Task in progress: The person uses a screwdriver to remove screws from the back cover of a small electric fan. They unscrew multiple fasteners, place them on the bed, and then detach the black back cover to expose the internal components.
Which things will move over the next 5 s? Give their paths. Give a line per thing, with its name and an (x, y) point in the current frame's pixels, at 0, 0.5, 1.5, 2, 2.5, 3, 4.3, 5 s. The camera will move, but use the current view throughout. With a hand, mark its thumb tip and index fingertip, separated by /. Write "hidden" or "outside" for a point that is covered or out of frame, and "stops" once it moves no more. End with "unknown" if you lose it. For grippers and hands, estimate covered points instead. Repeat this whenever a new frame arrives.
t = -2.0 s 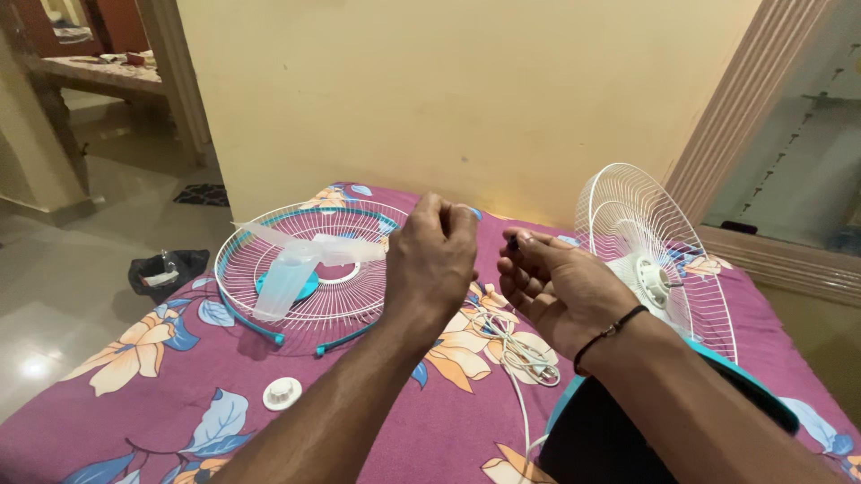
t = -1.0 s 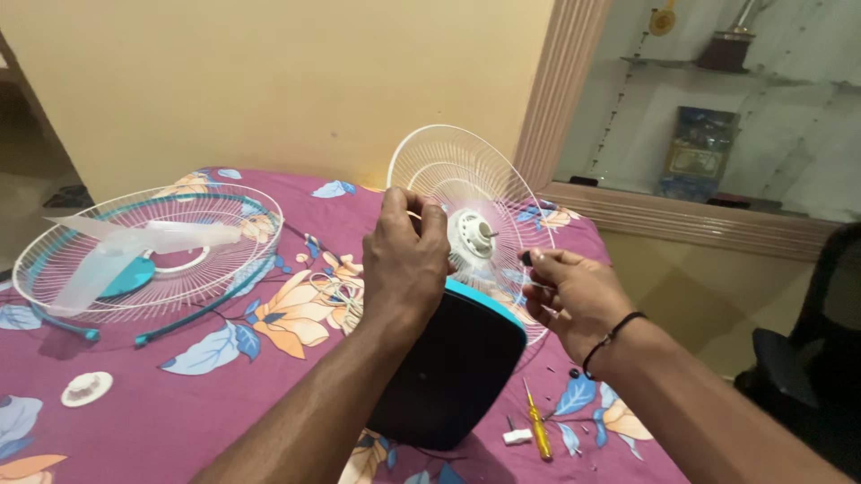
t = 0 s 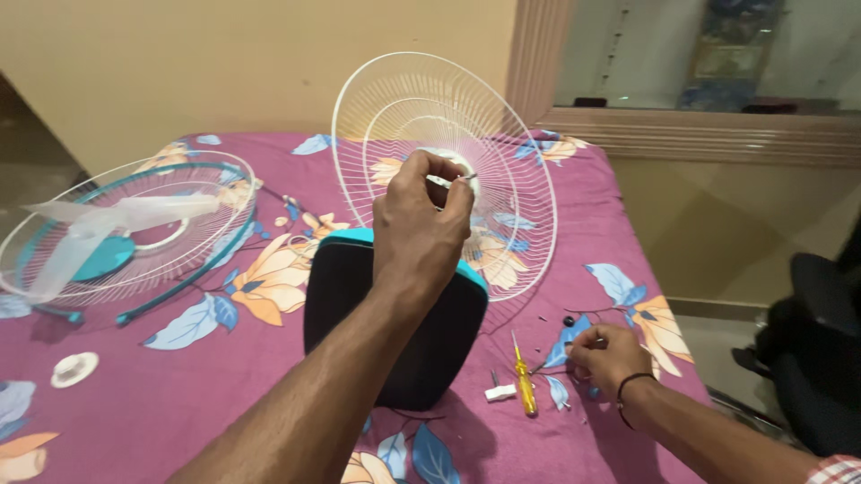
black fan base cover: (397, 329) (397, 329) (397, 329) (397, 329) (397, 329) (397, 329) (408, 331) (302, 262)
small black rubber foot: (596, 344) (556, 344) stops
small metal screw: (464, 177) (441, 162) (511, 205) (565, 234) (620, 399) hidden hidden hidden
teal and white fan body: (451, 255) (451, 255) (451, 255) (451, 255) (451, 255) (451, 255) (430, 232) (435, 244)
left hand: (464, 181)/(458, 179) (440, 165)/(439, 165) (506, 203)/(516, 202) (396, 216)/(407, 198) (278, 289)/(287, 287) (260, 314)/(269, 307) (328, 294)/(329, 279) (193, 219)/(214, 208)
right hand: (574, 352)/(577, 353) (598, 330)/(598, 329) (528, 211)/(523, 205) (582, 235)/(574, 243) (629, 402)/(623, 403) (616, 388)/(612, 380) (495, 332)/(507, 326) (429, 365)/(436, 361)

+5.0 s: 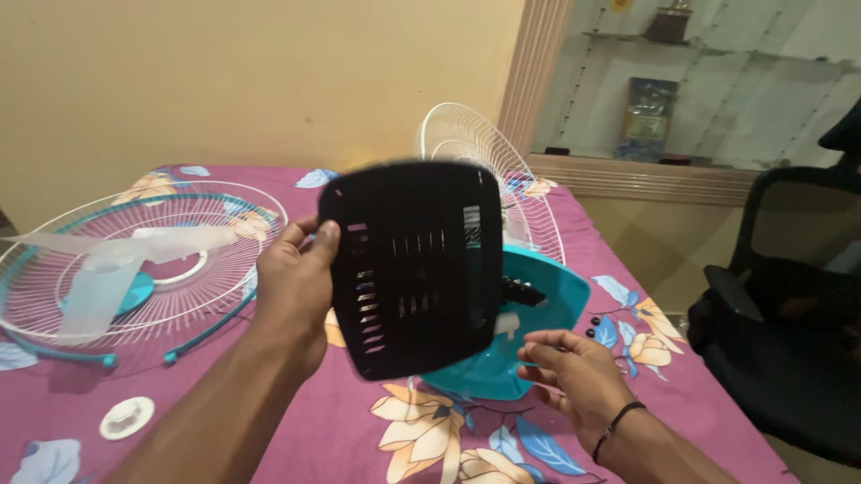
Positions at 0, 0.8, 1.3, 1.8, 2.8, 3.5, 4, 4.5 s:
black fan base cover: (414, 266) (444, 190) (372, 252) (273, 374) (284, 368) stops
yellow screwdriver: (582, 365) (582, 365) (582, 365) (582, 365) (582, 365) (582, 365) (572, 376) (614, 385)
left hand: (334, 227)/(341, 218) (300, 258)/(305, 256) (265, 273)/(283, 265) (234, 386)/(242, 381) (355, 317)/(357, 306) (484, 331)/(488, 318) (438, 328)/(441, 311) (535, 305)/(541, 291)
right hand: (530, 346)/(529, 344) (523, 204)/(503, 205) (508, 217)/(484, 226) (475, 295)/(463, 304) (514, 316)/(503, 317) (632, 390)/(626, 382) (575, 398)/(585, 392) (617, 400)/(595, 399)

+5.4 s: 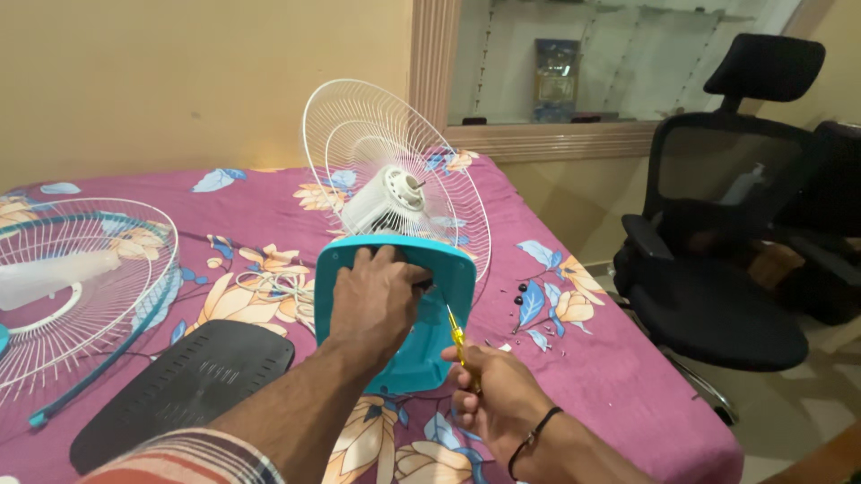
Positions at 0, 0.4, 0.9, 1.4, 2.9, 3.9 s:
teal and white fan body: (396, 245) (398, 242) (397, 243) (398, 243) (400, 242) (416, 247)
left hand: (416, 288)/(428, 277) (415, 290)/(426, 274) (414, 292)/(425, 276) (410, 298)/(421, 272) (415, 302)/(424, 272) (409, 266)/(418, 223)

